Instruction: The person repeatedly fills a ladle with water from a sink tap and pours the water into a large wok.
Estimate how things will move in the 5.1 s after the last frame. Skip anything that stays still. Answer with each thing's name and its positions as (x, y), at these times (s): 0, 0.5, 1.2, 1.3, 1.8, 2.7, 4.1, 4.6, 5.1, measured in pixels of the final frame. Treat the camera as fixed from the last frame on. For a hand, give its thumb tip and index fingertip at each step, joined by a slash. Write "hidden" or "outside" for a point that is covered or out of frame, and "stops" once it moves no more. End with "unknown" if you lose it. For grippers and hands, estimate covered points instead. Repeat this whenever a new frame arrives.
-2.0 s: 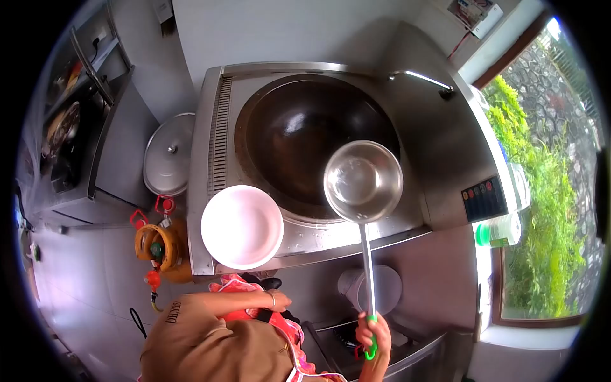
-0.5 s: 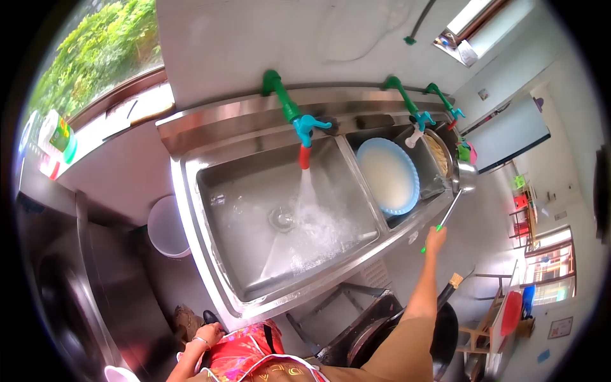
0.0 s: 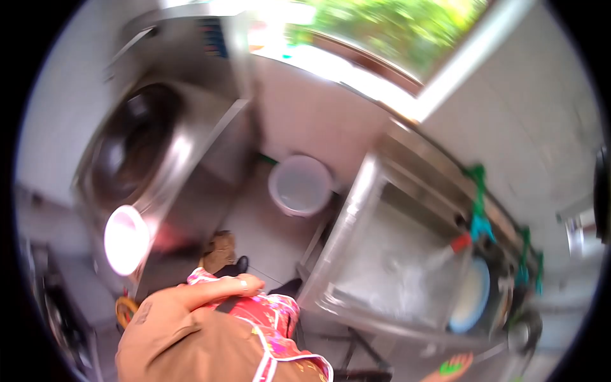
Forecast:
steel ladle with green handle: (522, 333) (398, 46) (369, 145) (383, 177) (423, 262) (399, 249) (159, 135) (107, 139) (99, 123)
left hand: (259, 295)/(260, 289) (210, 273)/(211, 269) (270, 307)/(281, 302) (282, 313)/(288, 308) (308, 329)/(305, 319) (346, 308)/(340, 309) (157, 259)/(153, 250) (127, 230)/(128, 229) (137, 225)/(143, 224)
right hand: (470, 361)/(468, 359) (345, 282)/(339, 271) (323, 264)/(328, 254) (317, 266)/(323, 261) (341, 299)/(338, 305) (367, 271)/(358, 274) (171, 195)/(165, 203) (125, 181)/(121, 187) (118, 186)/(122, 190)

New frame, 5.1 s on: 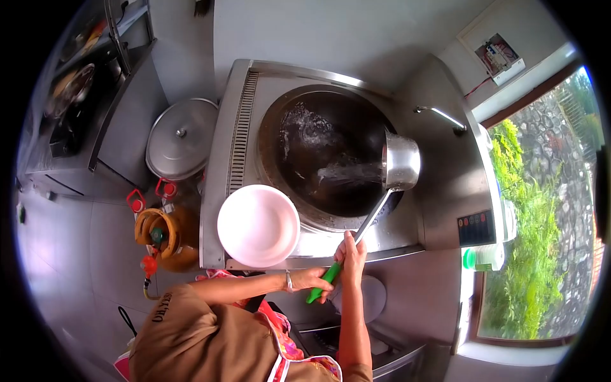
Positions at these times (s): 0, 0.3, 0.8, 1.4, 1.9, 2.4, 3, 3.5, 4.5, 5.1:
steel ladle with green handle: (400, 164) (443, 235) outside outside outside (420, 376) (413, 235) (389, 190) outside outside
left hand: (334, 287)/(332, 286) (336, 320)/(332, 317) outside outside outside outside/(355, 380) (340, 313)/(337, 301) (338, 284)/(334, 278) outside/(341, 376) outside
right hand: (349, 234)/(349, 241) (369, 285)/(367, 283) outside outside outside (395, 379)/(391, 378) (390, 262)/(384, 265) (370, 222)/(362, 228) outside/(379, 375) outside

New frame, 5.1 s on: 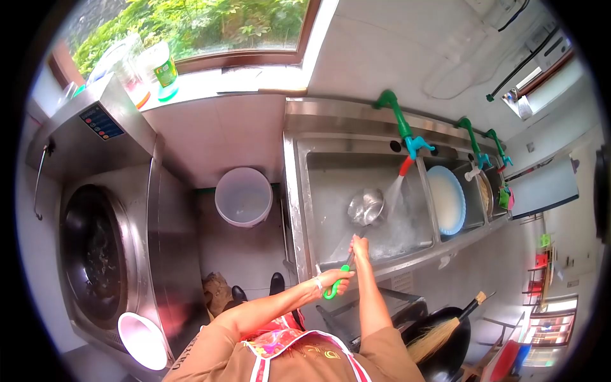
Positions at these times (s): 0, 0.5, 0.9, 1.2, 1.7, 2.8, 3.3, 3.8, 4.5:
steel ladle with green handle: (367, 208) (345, 194) (343, 188) (301, 186) (123, 218) (67, 263) (79, 224) (332, 213) (355, 225)
left hand: (352, 273)/(346, 276) (340, 268)/(331, 269) (323, 285)/(310, 276) (284, 302)/(275, 291) (178, 321)/(174, 314) (128, 308)/(133, 303) (161, 306)/(161, 300) (284, 319)/(282, 317) (344, 285)/(338, 289)
right hand: (353, 234)/(351, 240) (336, 219)/(333, 224) (330, 219)/(327, 225) (298, 221)/(296, 229) (151, 247)/(149, 254) (96, 270)/(99, 271) (115, 256)/(119, 257) (315, 259)/(310, 259) (342, 247)/(341, 252)

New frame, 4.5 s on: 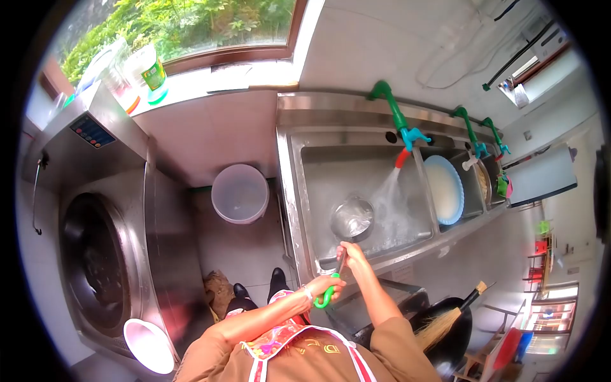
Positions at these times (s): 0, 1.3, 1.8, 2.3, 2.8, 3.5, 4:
steel ladle with green handle: (352, 220) (153, 221) (80, 272) (68, 279) (79, 232) (375, 220) (345, 200)
left hand: (344, 281)/(338, 286) (196, 329)/(194, 322) (136, 336)/(138, 333) (124, 338)/(127, 332) (161, 320)/(164, 318) (338, 288)/(330, 291) (332, 256)/(325, 260)
right hand: (341, 241)/(340, 246) (180, 242)/(181, 251) (107, 280)/(111, 285) (95, 286)/(100, 286) (113, 269)/(117, 271) (361, 240)/(356, 245) (333, 218)/(330, 225)

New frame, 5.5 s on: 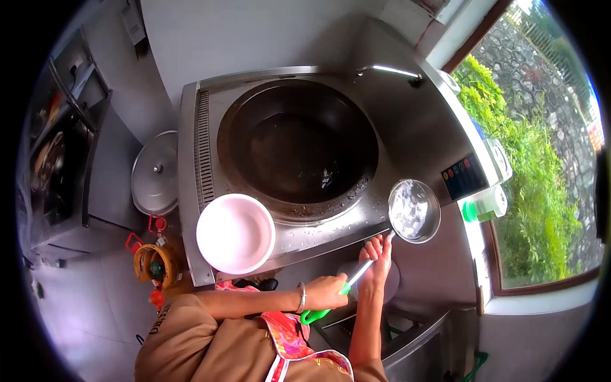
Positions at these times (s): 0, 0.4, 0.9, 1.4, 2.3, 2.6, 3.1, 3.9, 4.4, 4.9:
steel ladle with green handle: (413, 212) (349, 159) (350, 140) (449, 302) hidden hidden (423, 379) (430, 277) (349, 168) (343, 135)
left hand: (345, 297)/(339, 288) (310, 254)/(309, 253) (315, 261)/(317, 263) (350, 338)/(348, 332) outside outside/(377, 381) outside (344, 331)/(342, 320) (310, 263)/(305, 257) (317, 252)/(314, 249)
right hand: (390, 237)/(382, 239) (338, 190)/(330, 195) (329, 190)/(330, 197) (408, 315)/(401, 313) (405, 352)/(404, 354) (405, 353)/(405, 356) (405, 378)/(401, 378) (403, 289)/(397, 292) (343, 193)/(336, 199) (333, 177)/(332, 183)

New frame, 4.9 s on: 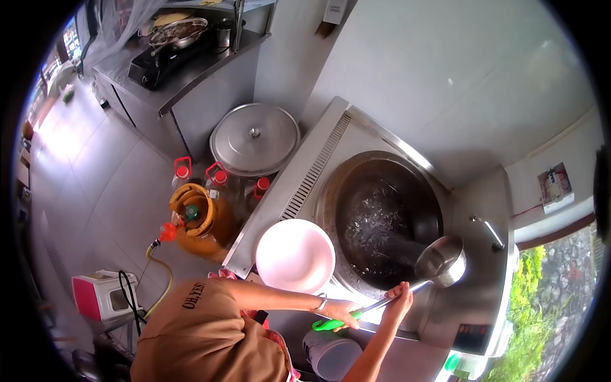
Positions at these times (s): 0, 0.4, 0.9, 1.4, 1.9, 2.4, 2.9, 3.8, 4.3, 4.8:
steel ladle with green handle: (440, 263) (452, 293) outside outside outside outside outside (432, 271) (442, 292) outside
left hand: (360, 327)/(356, 322) (349, 355)/(346, 351) outside outside outside outside outside (363, 330)/(360, 327) (350, 354)/(347, 353) outside
right hand: (408, 283)/(403, 285) (404, 318)/(400, 322) outside outside outside outside outside (401, 288)/(397, 292) (400, 316)/(395, 319) outside

